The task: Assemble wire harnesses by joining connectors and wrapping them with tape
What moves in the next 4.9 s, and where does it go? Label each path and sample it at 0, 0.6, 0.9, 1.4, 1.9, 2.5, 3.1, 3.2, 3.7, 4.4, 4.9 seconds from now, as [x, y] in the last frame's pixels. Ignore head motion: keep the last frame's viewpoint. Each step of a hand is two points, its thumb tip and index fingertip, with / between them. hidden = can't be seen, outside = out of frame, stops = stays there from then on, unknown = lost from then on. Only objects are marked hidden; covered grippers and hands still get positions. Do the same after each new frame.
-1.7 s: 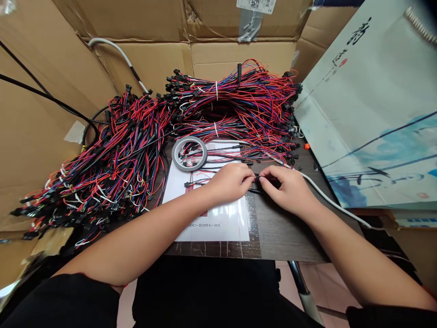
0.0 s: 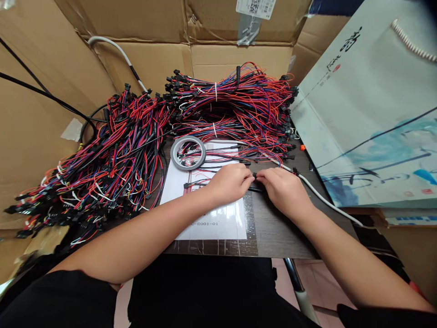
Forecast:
left hand: [253, 178]/[250, 181] [251, 179]/[253, 171] [253, 179]/[250, 179] [253, 178]/[253, 180] [253, 178]/[254, 182] [251, 180]/[253, 182] [251, 179]/[253, 181] [252, 180]/[253, 182] [251, 178]/[256, 171] [251, 178]/[256, 176] [250, 183]/[260, 184]
right hand: [261, 178]/[257, 179] [261, 177]/[256, 179] [261, 177]/[258, 179] [260, 183]/[258, 180] [260, 181]/[258, 181] [258, 182]/[259, 184] [260, 181]/[260, 183] [260, 180]/[261, 183] [259, 177]/[262, 181] [259, 177]/[262, 180] [262, 177]/[265, 185]

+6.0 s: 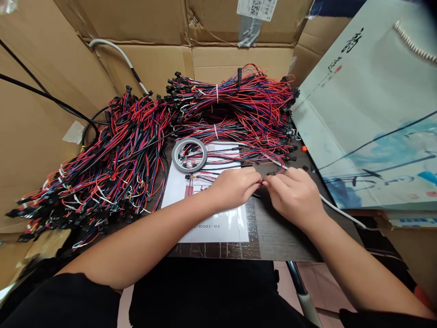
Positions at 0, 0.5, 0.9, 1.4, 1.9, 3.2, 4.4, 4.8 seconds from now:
roll of black tape: [189, 155] [189, 155] [189, 155] [189, 155] [189, 155] [189, 155] [186, 138] [192, 143]
red and black wire harness: [261, 184] [259, 184] [258, 186] [254, 186] [251, 188] [118, 156] hidden hidden
red and black wire harness: [238, 166] [238, 166] [238, 166] [238, 166] [238, 166] [240, 178] [223, 187] [230, 188]
left hand: [260, 185]/[257, 186] [259, 183]/[256, 185] [258, 187]/[251, 187] [254, 187]/[249, 185] [244, 193]/[242, 190] [121, 142]/[127, 136] [186, 156]/[189, 151] [193, 160]/[195, 154]
right hand: [266, 184]/[269, 188] [266, 184]/[267, 184] [265, 187]/[267, 191] [261, 189]/[257, 187] [260, 192]/[257, 190] [264, 183]/[263, 187] [223, 187]/[223, 184] [227, 168]/[222, 165]

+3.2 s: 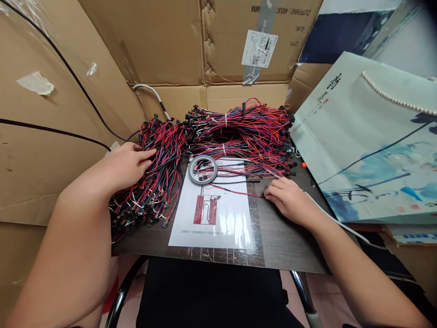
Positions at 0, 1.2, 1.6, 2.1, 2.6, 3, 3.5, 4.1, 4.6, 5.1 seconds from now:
roll of black tape: [203, 169] [201, 155] [206, 159] [195, 152] [213, 165] stops
red and black wire harness: [240, 170] [240, 170] [234, 172] [240, 165] [304, 130] [301, 134] [318, 155] [343, 190] [343, 199] [284, 181]
red and black wire harness: [246, 190] [230, 196] [238, 198] stops
left hand: [151, 158]/[154, 152] [201, 170]/[203, 165] [206, 173]/[208, 168] [197, 166]/[197, 161] [211, 180]/[214, 179] [217, 185]/[222, 174] [229, 196]/[231, 178] [286, 194]/[284, 182] [304, 179]/[300, 189] [263, 162]/[273, 163]
right hand: [268, 195]/[267, 198] [231, 197]/[231, 194] [234, 181]/[230, 177] [246, 155]/[246, 158] [339, 93]/[348, 91] [336, 80]/[313, 104] unknown

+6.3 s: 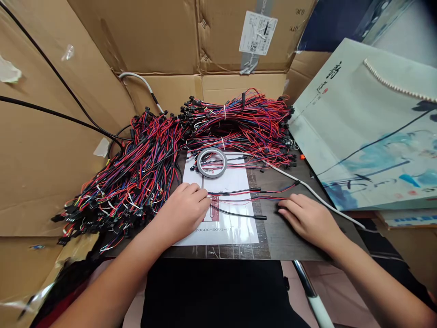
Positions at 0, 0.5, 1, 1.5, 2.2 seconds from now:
roll of black tape: [212, 162] [212, 162] [211, 163] [248, 180] [254, 174]
red and black wire harness: [240, 201] [239, 184] [240, 184] [237, 192] [237, 192]
left hand: [207, 205]/[205, 206] [207, 196]/[205, 197] [201, 180]/[207, 178] [225, 190]/[234, 189] [241, 180]/[241, 170]
right hand: [281, 211]/[279, 206] [292, 188]/[281, 185] [286, 183]/[275, 179] [259, 179]/[253, 163] [257, 182]/[258, 177]

